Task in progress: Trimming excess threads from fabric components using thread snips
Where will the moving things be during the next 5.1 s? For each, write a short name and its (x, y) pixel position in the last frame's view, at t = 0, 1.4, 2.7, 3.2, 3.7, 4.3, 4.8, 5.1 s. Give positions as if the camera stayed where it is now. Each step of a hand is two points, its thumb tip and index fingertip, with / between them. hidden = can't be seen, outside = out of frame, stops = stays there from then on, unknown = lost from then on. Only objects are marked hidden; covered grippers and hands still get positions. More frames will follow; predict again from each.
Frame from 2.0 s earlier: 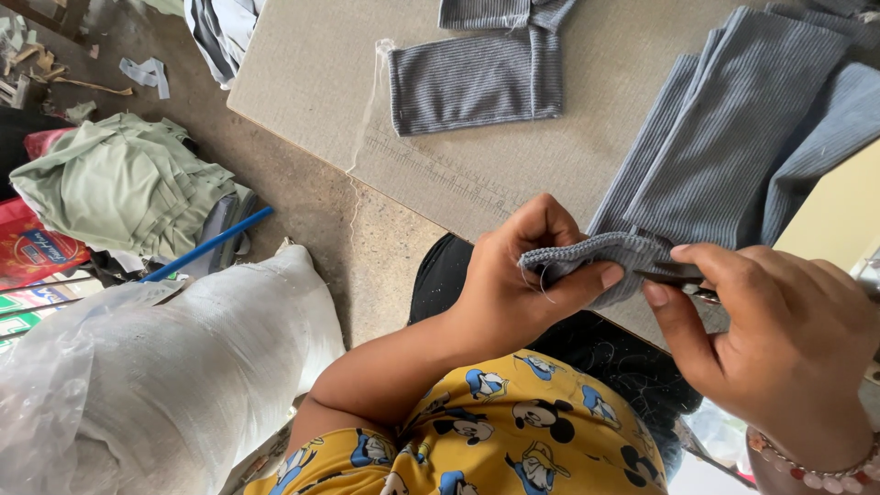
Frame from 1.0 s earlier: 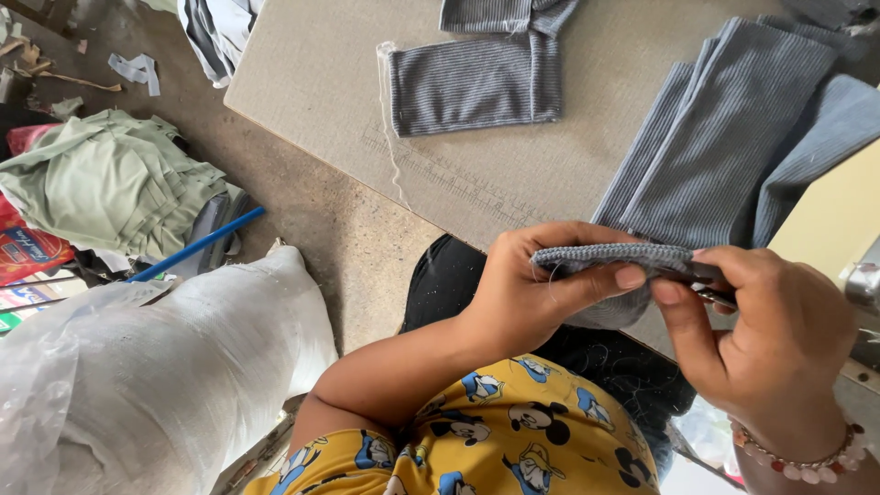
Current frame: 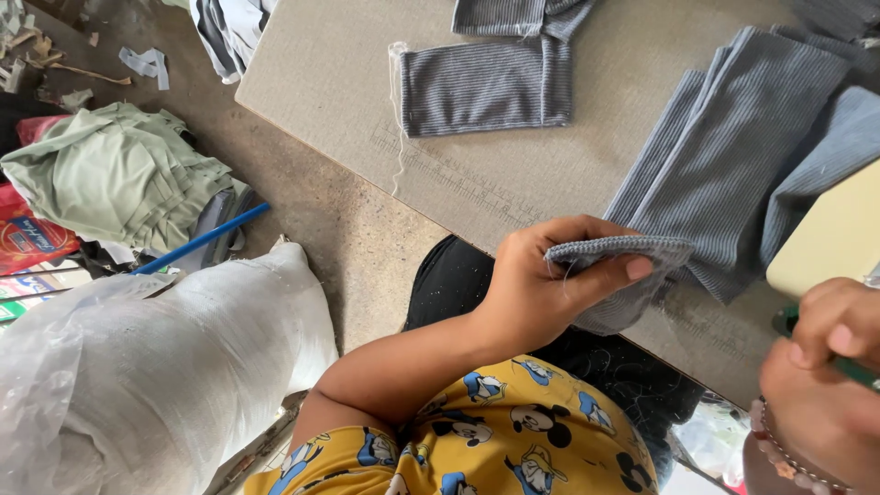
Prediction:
gray ribbed fabric cuff: (619, 275) (638, 301) (643, 299) (652, 292) (592, 248) (572, 234) stops
dark metal thread snips: (832, 357) (804, 287) (821, 283) (799, 242) (731, 316) (680, 293) stops
left hand: (641, 268)/(636, 244) (650, 292)/(643, 270) (591, 216)/(645, 259) (628, 345)/(655, 297) (622, 314)/(636, 248) (598, 288)/(601, 204) (599, 288)/(603, 218) (600, 288)/(601, 225)
right hand: (854, 333)/(842, 347) (707, 272)/(754, 236) (737, 267)/(768, 247) (748, 255)/(814, 200) (663, 318)/(693, 259) (669, 286)/(683, 267) (659, 283)/(677, 265) (661, 285)/(675, 266)

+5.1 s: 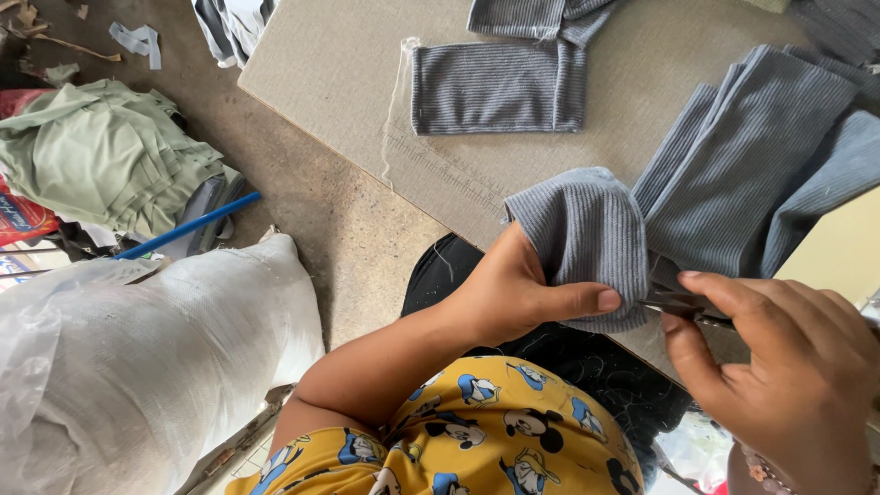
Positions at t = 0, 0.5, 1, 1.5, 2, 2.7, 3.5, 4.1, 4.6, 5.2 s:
gray ribbed fabric cuff: (588, 242) (593, 246) (610, 243) (595, 233) (620, 246) (613, 256) (610, 243) (617, 263) (607, 254) (629, 249)
dark metal thread snips: (687, 302) (673, 318) (716, 330) (692, 292) (704, 315) (702, 329) (699, 293) (694, 306) (758, 322) (768, 360)
left hand: (616, 298)/(619, 235) (623, 299)/(628, 230) (636, 299)/(641, 216) (622, 286)/(609, 196) (638, 307)/(633, 211) (630, 278)/(622, 228) (620, 283)/(599, 215) (629, 279)/(619, 240) (625, 272)/(607, 232) (644, 278)/(624, 234)
right hand: (674, 298)/(689, 280) (658, 332)/(669, 305) (650, 324)/(676, 277) (657, 289)/(684, 267) (664, 331)/(687, 292) (645, 328)/(668, 308) (665, 285)/(683, 260) (655, 305)/(682, 277) (688, 307)/(700, 284) (711, 356)/(697, 353)

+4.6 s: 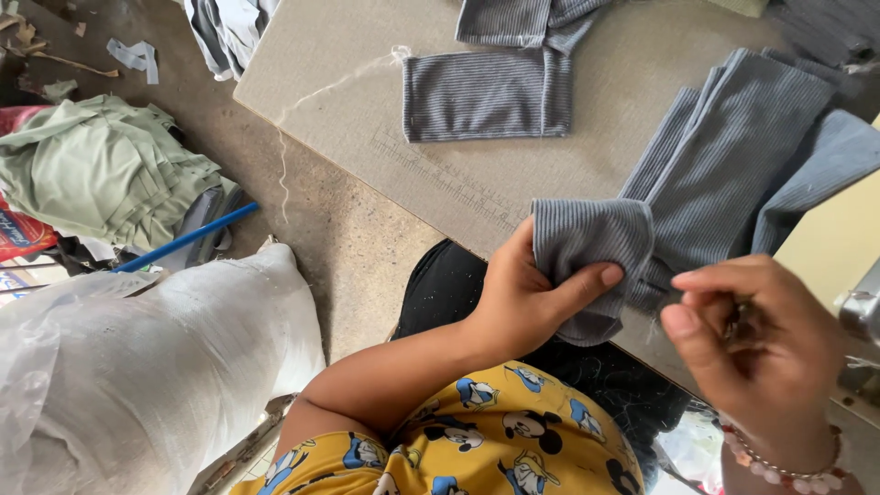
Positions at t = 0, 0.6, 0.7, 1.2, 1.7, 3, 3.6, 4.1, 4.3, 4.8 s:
gray ribbed fabric cuff: (594, 254) (614, 248) (622, 247) (629, 251) (613, 312) (566, 329) (616, 350) (611, 334) (608, 332) (601, 334)
dark metal thread snips: (740, 316) (750, 354) hidden hidden hidden (677, 353) (737, 371) (722, 369) (675, 364) (678, 364)
left hand: (611, 271)/(593, 233) (629, 276)/(610, 234) (632, 278)/(610, 249) (584, 281)/(616, 251) (585, 265)/(588, 248) (564, 307)/(583, 248) (618, 353)/(591, 341) (608, 322)/(616, 318) (604, 322)/(600, 325) (600, 323)/(610, 312)
right hand: (672, 304)/(683, 281) (696, 351)/(683, 348) (682, 345)/(666, 353) (665, 380)/(649, 369) (684, 363)/(678, 371) (608, 357)/(660, 267) (671, 368)/(698, 310) (676, 364)/(716, 336) (636, 356)/(687, 332) (638, 354)/(681, 329)

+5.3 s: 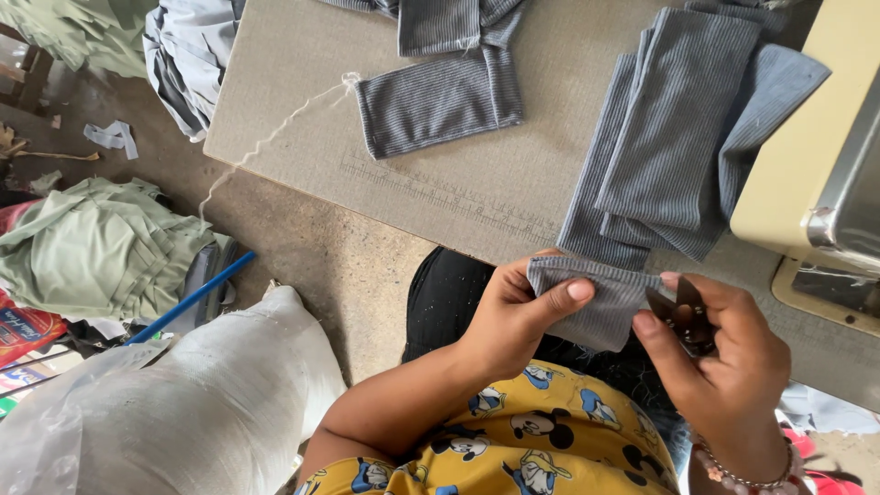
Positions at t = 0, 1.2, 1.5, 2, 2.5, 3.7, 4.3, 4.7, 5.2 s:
gray ribbed fabric cuff: (594, 300) (562, 245) (580, 279) (589, 273) (595, 297) (611, 288) (606, 281) (607, 338) (592, 312)
dark metal thread snips: (685, 316) (700, 334) (704, 338) (696, 279) (795, 315) (697, 312) (636, 375) (708, 315) (671, 309)
left hand: (586, 287)/(588, 289) (575, 247)/(553, 257) (594, 269)/(558, 290) (604, 280)/(568, 296) (616, 286)/(607, 277) (613, 304)/(602, 285) (592, 290)/(584, 283) (601, 312)/(608, 319) (589, 292)/(610, 283)
right hand: (642, 318)/(676, 281) (770, 388)/(786, 347) (645, 320)/(655, 294) (646, 284)/(644, 279) (726, 336)/(708, 318) (638, 315)/(644, 266) (638, 316)/(632, 317) (639, 317)/(646, 275) (635, 314)/(667, 282)

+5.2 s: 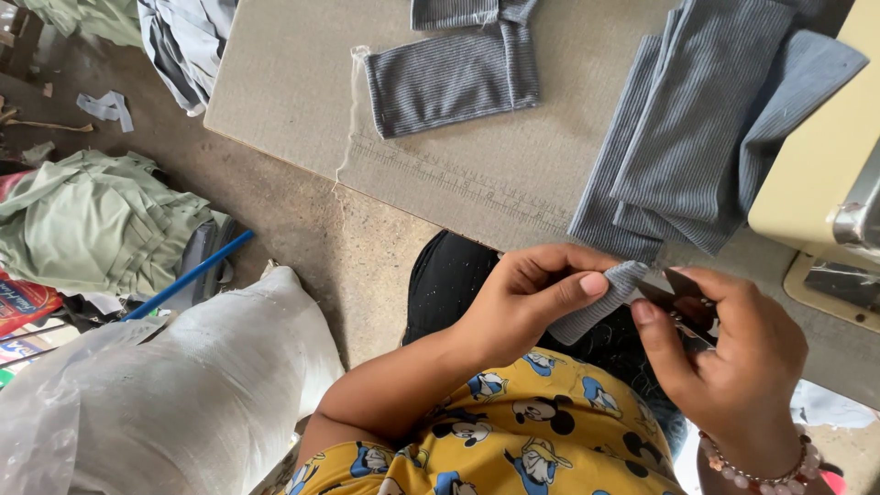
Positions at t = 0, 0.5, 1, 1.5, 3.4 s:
gray ribbed fabric cuff: (602, 302) (601, 301) (598, 299) (603, 303) (560, 247)
left hand: (600, 283)/(622, 274) (601, 285)/(619, 280) (596, 281)/(614, 274) (605, 286)/(618, 287) (542, 210)/(551, 211)

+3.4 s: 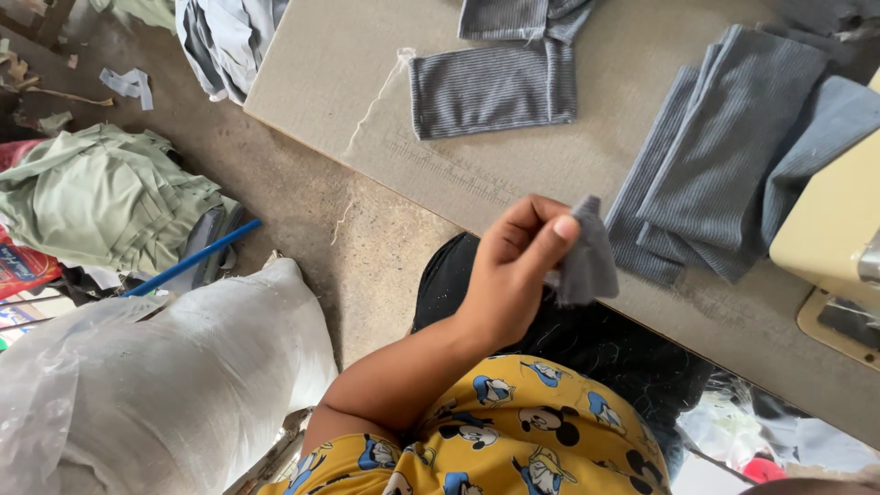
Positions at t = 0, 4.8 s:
gray ribbed fabric cuff: (586, 257) (689, 95)

